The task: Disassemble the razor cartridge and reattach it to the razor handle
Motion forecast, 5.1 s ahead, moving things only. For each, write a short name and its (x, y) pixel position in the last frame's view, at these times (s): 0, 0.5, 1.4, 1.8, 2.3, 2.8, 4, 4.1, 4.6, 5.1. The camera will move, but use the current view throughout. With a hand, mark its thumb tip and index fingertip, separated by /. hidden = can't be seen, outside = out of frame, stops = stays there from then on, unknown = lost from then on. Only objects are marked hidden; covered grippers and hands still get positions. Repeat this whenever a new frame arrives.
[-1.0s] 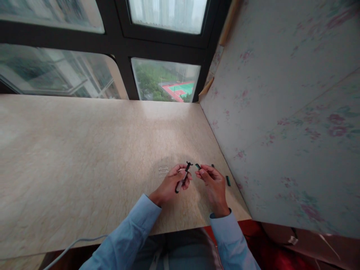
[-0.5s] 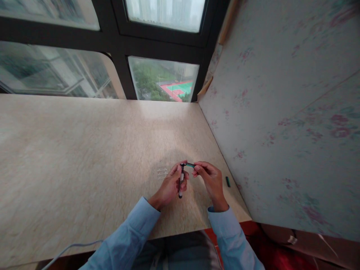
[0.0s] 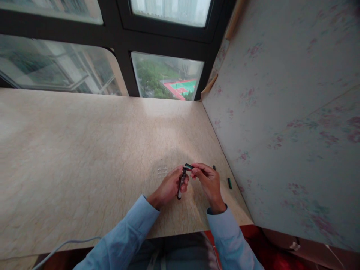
black and silver razor handle: (182, 182) (181, 182) (181, 184) (181, 185) (182, 185) (183, 185) (182, 180) (182, 180) (180, 177) (173, 175)
black and green razor cartridge: (189, 167) (190, 167) (186, 169) (187, 168) (200, 167) (198, 169) (190, 173) (190, 172) (188, 169) (186, 170)
left hand: (183, 166)/(188, 174) (183, 167)/(187, 174) (182, 166)/(187, 176) (182, 166)/(188, 176) (188, 175)/(192, 170) (191, 179)/(188, 174) (189, 177)/(189, 169) (188, 177)/(189, 169) (188, 176)/(187, 170) (183, 171)/(179, 168)
right hand: (193, 169)/(191, 166) (195, 168)/(192, 166) (190, 173)/(185, 168) (193, 171)/(186, 167) (199, 169)/(196, 168) (197, 170)/(194, 171) (194, 174)/(188, 167) (193, 173)/(188, 167) (189, 174)/(188, 165) (188, 174)/(187, 169)

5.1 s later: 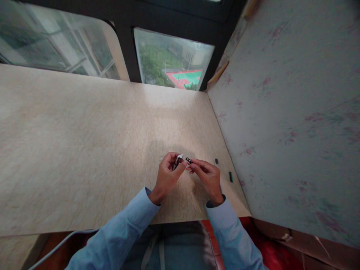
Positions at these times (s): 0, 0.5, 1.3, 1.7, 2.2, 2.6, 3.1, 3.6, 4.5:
black and silver razor handle: (175, 165) (177, 168) (180, 170) (185, 172) (187, 175) (187, 175) (186, 175) (185, 175) (188, 170)
black and green razor cartridge: (189, 160) (193, 167) (195, 173) (202, 166) (201, 169) (200, 168) (199, 168) (198, 168) (201, 165)
left hand: (187, 161)/(182, 158) (191, 163)/(188, 167) (195, 169)/(191, 173) (188, 165)/(196, 169) (193, 173)/(195, 182) (193, 173)/(193, 182) (193, 173)/(193, 182) (193, 174)/(193, 181) (197, 170)/(196, 173)
right hand: (191, 165)/(190, 160) (197, 171)/(193, 165) (196, 182)/(193, 167) (204, 174)/(201, 161) (205, 177)/(200, 162) (202, 177)/(199, 162) (201, 176)/(197, 162) (198, 176)/(195, 163) (201, 172)/(200, 161)

